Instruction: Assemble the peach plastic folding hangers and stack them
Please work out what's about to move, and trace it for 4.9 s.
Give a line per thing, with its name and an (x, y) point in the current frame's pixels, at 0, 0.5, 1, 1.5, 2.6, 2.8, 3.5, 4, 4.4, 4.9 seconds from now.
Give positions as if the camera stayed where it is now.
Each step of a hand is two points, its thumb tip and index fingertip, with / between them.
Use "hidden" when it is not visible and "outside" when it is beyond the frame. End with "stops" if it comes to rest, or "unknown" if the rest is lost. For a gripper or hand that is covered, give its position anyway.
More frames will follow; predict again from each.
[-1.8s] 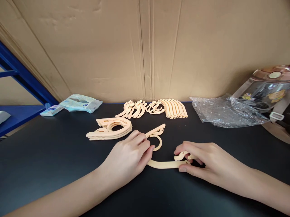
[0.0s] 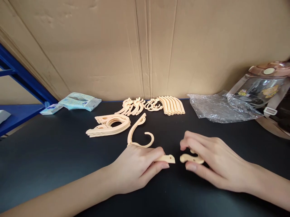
peach folding hanger: (138, 143) (140, 144) (140, 145) (141, 146) (151, 162) (149, 162) (165, 154) (166, 153) (164, 159) (164, 158)
peach hanger end clip: (192, 159) (183, 159) (184, 167) (183, 171) (187, 166) (183, 152) (198, 120) (183, 122) (188, 131) (178, 150)
left hand: (164, 161)/(159, 166) (165, 163)/(156, 171) (167, 167)/(153, 172) (168, 172)/(153, 175) (155, 147)/(157, 125) (153, 144)/(156, 128) (141, 143)/(158, 137) (143, 143)/(157, 135) (142, 144)/(159, 139) (137, 141)/(156, 137)
right hand: (182, 165)/(182, 157) (176, 168)/(186, 169) (173, 180)/(187, 176) (173, 176)/(182, 177) (180, 174)/(186, 176) (183, 170)/(181, 170) (198, 131)/(190, 133) (193, 136)/(191, 136) (190, 142)/(196, 143) (186, 171)/(172, 149)

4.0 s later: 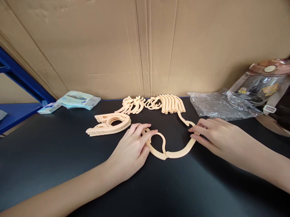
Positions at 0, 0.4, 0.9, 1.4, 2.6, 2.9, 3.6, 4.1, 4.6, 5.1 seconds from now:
peach folding hanger: (168, 151) (166, 157) (166, 156) (173, 155) (170, 156) (168, 156) (110, 118) stops
peach hanger end clip: (185, 121) (190, 129) (180, 148) (174, 137) (162, 161) (162, 160) (99, 121) (101, 122) (101, 122) (99, 123)
left hand: (145, 141)/(158, 134) (143, 142)/(161, 137) (138, 139)/(158, 135) (152, 146)/(166, 143) (164, 174)/(175, 146) (164, 171)/(174, 144) (102, 120)/(104, 109) (105, 122)/(107, 111) (103, 122)/(107, 109) (100, 128)/(103, 107)
right hand: (195, 134)/(192, 134) (192, 140)/(198, 141) (188, 169)/(174, 148) (187, 142)/(182, 142) (183, 188)/(170, 161) (184, 179)/(167, 154) (177, 149)/(169, 142) stops

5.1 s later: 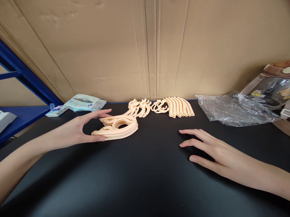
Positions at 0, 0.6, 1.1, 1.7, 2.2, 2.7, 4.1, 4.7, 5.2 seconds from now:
pair of peach hanger end clips: hidden hidden hidden hidden hidden (144, 108) (148, 105) (161, 98) (173, 153)
left hand: (109, 134)/(111, 111) (106, 136)/(110, 111) (105, 139)/(109, 111) (107, 138)/(110, 110) (108, 138)/(111, 111) (108, 136)/(110, 111) (151, 107)/(143, 106) (161, 107)/(151, 112) (164, 160)/(160, 163)
right hand: (192, 158)/(181, 150) (192, 159)/(181, 150) (193, 159)/(181, 150) (193, 159)/(182, 149) (193, 159)/(182, 149) (194, 159)/(182, 149) (201, 159)/(186, 147) (202, 161)/(186, 148) (198, 160)/(190, 149)

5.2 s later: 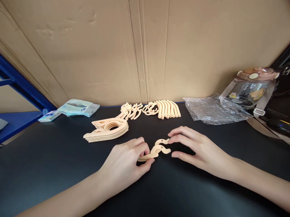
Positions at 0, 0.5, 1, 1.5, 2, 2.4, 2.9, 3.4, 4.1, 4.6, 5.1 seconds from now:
peach hanger hook: hidden hidden hidden hidden (145, 109) (143, 111) (143, 136) (148, 161) stops
left hand: (148, 157)/(144, 159) (150, 156)/(147, 157) (150, 158)/(154, 157) (153, 160)/(152, 155) (148, 160)/(147, 154) (148, 159)/(144, 157) (134, 147)/(143, 148) (135, 145)/(142, 146) (137, 145)/(143, 146) stops
right hand: (174, 153)/(168, 145) (169, 158)/(165, 151) (170, 150)/(169, 150) (170, 149)/(168, 149) (159, 119)/(158, 119) (143, 109)/(146, 112) (151, 144)/(152, 146) (161, 167)/(161, 171) (161, 108)/(159, 104) (157, 109)/(155, 108) (148, 111)/(151, 114)

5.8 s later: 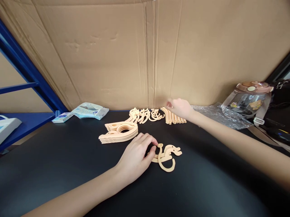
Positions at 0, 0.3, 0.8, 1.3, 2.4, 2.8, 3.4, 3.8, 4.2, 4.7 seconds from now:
peach curved hanger arm: hidden hidden (178, 113) hidden (168, 136) (168, 136) (168, 136) (168, 135) (170, 135) (168, 134)
peach curved hanger arm: hidden hidden (181, 113) hidden (168, 133) (168, 133) (168, 133) (168, 132) (170, 132) (172, 132)
right hand: (166, 107)/(167, 107) (173, 111)/(176, 109) (173, 112)/(175, 110) unknown

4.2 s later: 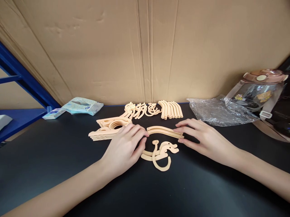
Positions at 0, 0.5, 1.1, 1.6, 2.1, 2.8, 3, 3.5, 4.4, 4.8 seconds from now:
peach hanger hook: (155, 160) (158, 162) (165, 161) (173, 173) (189, 121) (187, 119) (190, 119) (182, 130) (175, 139) (175, 139)
peach curved hanger arm: (165, 132) (161, 132) (161, 132) (161, 132) (166, 133) (164, 135) (165, 134) (140, 154) (147, 157) (150, 155)
left hand: (145, 138)/(148, 138) (151, 157)/(163, 158) (162, 184)/(166, 182) (161, 192)/(170, 187) (150, 140)/(151, 138) (148, 137)/(147, 138) (145, 131)/(145, 131) (149, 130)/(153, 127) (164, 161)/(161, 173) (170, 165)/(169, 168)
right hand: (181, 140)/(175, 134) (180, 155)/(170, 154) (181, 160)/(167, 145) (183, 163)/(181, 162) (193, 117)/(196, 128) (187, 126)/(183, 117) (189, 125)/(185, 123) (185, 130)/(182, 132) (175, 145)/(168, 136) (175, 146)/(171, 138)

